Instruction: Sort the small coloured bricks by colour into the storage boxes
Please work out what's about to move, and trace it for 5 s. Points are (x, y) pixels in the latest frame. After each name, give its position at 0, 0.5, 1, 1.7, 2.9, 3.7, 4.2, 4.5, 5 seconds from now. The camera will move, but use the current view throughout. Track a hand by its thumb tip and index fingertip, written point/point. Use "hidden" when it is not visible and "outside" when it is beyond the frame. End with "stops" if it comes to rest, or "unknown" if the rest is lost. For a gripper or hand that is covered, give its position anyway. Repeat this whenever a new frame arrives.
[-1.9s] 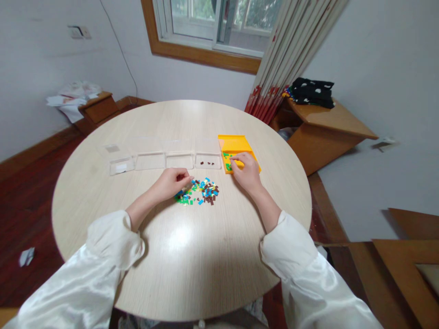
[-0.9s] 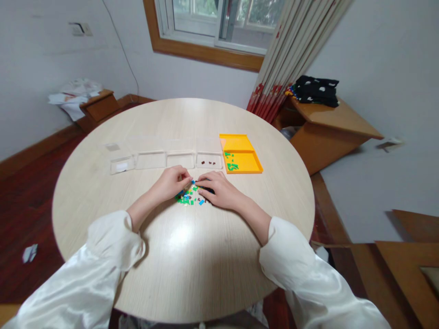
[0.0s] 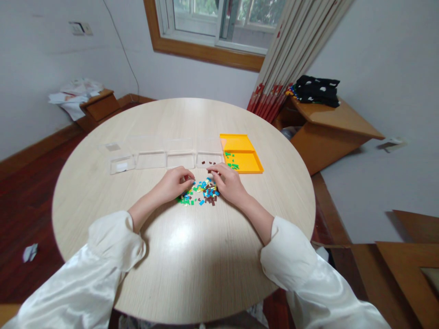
brown brick: (209, 171) (214, 167) (218, 156) stops
blue brick: hidden hidden hidden (193, 181) (175, 162) stops
blue brick: hidden hidden hidden hidden (176, 187) (176, 187) (177, 187) (181, 169) (177, 165)
left hand: (192, 181)/(194, 182) (192, 180)/(194, 182) (195, 181)/(200, 181) (191, 183)/(193, 185) (172, 161)/(172, 165) (182, 174)/(185, 176) (176, 187)/(177, 189) (179, 170)/(180, 171) (173, 164)/(175, 163)
right hand: (212, 173)/(205, 174) (217, 168)/(212, 171) (219, 170)/(211, 166) (210, 184)/(205, 187) (207, 185)/(199, 186) (204, 187)/(196, 186) (202, 188)/(194, 185) (197, 190)/(190, 184) (196, 190)/(190, 186)

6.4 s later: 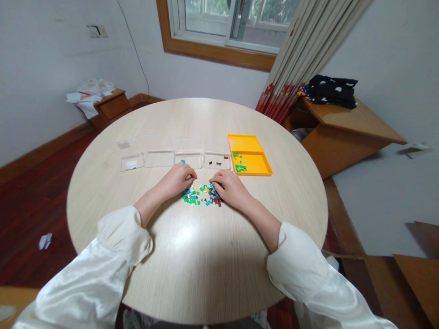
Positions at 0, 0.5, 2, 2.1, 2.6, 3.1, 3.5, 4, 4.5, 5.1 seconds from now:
tiny blue brick: (195, 177) (184, 166) (183, 166) (183, 166) (183, 166) (183, 166) (183, 166) hidden hidden hidden
blue brick: hidden hidden hidden (188, 190) (189, 189) (192, 184) (195, 183) (195, 180) (193, 176) (180, 163)
left hand: (191, 179)/(196, 182) (179, 163)/(183, 164) (189, 188)/(186, 190) (188, 191)/(185, 191) (186, 189)/(189, 192) (190, 183)/(191, 187) (194, 183)/(195, 185) (194, 183)/(192, 183) (192, 178)/(192, 179) (176, 163)/(180, 162)

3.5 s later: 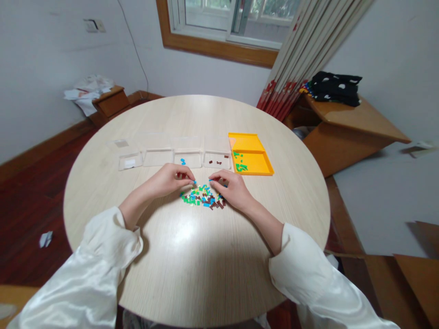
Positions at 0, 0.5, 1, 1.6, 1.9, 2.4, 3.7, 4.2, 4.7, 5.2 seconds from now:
blue brick: (195, 183) (194, 180) (192, 175) (179, 162) (180, 163) hidden hidden hidden hidden (179, 164)
blue brick: hidden (210, 182) (210, 182) (209, 182) (209, 182) (207, 180) (180, 163) stops
left hand: (194, 183)/(194, 185) (194, 182)/(192, 183) (191, 177)/(192, 178) (175, 162)/(179, 161) (178, 161)/(180, 160) (202, 179)/(202, 179) (178, 161)/(179, 160) (182, 163)/(183, 164) (199, 180)/(200, 178) (204, 185)/(205, 187)
right hand: (212, 182)/(208, 182) (212, 182)/(208, 182) (211, 183)/(207, 182) (210, 184)/(207, 184) (211, 182)/(206, 183) (211, 182)/(209, 183) (208, 190)/(205, 192) (206, 191)/(203, 192) (206, 187)/(206, 190) (206, 185)/(206, 190)

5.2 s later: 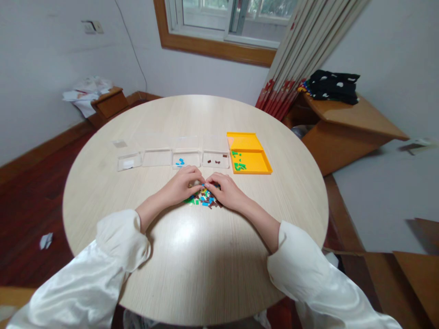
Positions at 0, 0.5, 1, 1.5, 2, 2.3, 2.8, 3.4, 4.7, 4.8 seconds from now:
blue brick: (204, 185) (182, 161) (183, 163) (182, 162) hidden hidden hidden hidden hidden hidden
tiny blue brick: hidden hidden hidden hidden (204, 186) (204, 183) (205, 179) (199, 172) (183, 163) (183, 164)
left hand: (203, 184)/(204, 186) (180, 162)/(182, 162) (180, 161)/(182, 161) (180, 161)/(183, 160) (197, 174)/(197, 176) (199, 179)/(199, 182) (205, 181)/(204, 186) (198, 173)/(198, 177) (179, 162)/(182, 164) (180, 162)/(182, 164)
right hand: (205, 185)/(205, 189) (209, 184)/(202, 185) (208, 185)/(201, 187) (205, 186)/(204, 188) (206, 186)/(204, 188) (206, 185)/(204, 186) (205, 180)/(204, 181) (215, 176)/(210, 179) (213, 188)/(210, 192) (212, 187)/(210, 192)

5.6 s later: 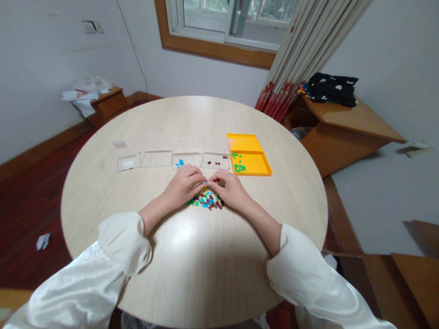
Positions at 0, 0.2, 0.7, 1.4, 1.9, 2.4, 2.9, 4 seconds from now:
tiny blue brick: (207, 183) (207, 183) (184, 164) (182, 165) (182, 165) hidden hidden hidden
tiny blue brick: hidden hidden hidden hidden hidden (211, 185) (209, 182) (178, 161)
left hand: (207, 183)/(205, 185) (205, 182)/(204, 184) (181, 164)/(183, 167) (179, 164)/(181, 165) (179, 164)/(182, 165) (195, 172)/(195, 171) (209, 182)/(206, 184) (176, 160)/(178, 161)
right hand: (208, 183)/(208, 186) (209, 182)/(208, 186) (215, 189)/(217, 190) (213, 186)/(213, 189) (212, 186)/(212, 189) (212, 182)/(211, 186) (210, 181)/(207, 184) (220, 188)/(219, 188)

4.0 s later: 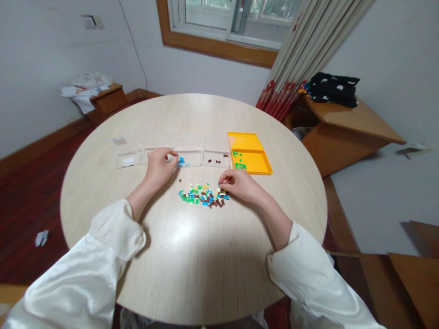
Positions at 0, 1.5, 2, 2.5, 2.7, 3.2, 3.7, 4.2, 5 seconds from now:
blue brick: hidden (210, 179) (206, 173) (187, 159) stops
left hand: (177, 157)/(178, 159) (208, 180)/(208, 178) (202, 174)/(203, 174) (185, 160)/(186, 160) stops
right hand: (221, 186)/(219, 187) (211, 181)/(210, 180) (211, 180)/(210, 179) (209, 190)/(204, 194) (207, 191)/(202, 195) (184, 197)/(181, 196) (185, 195)/(183, 198) (181, 197)/(180, 199) (185, 195)/(184, 198)

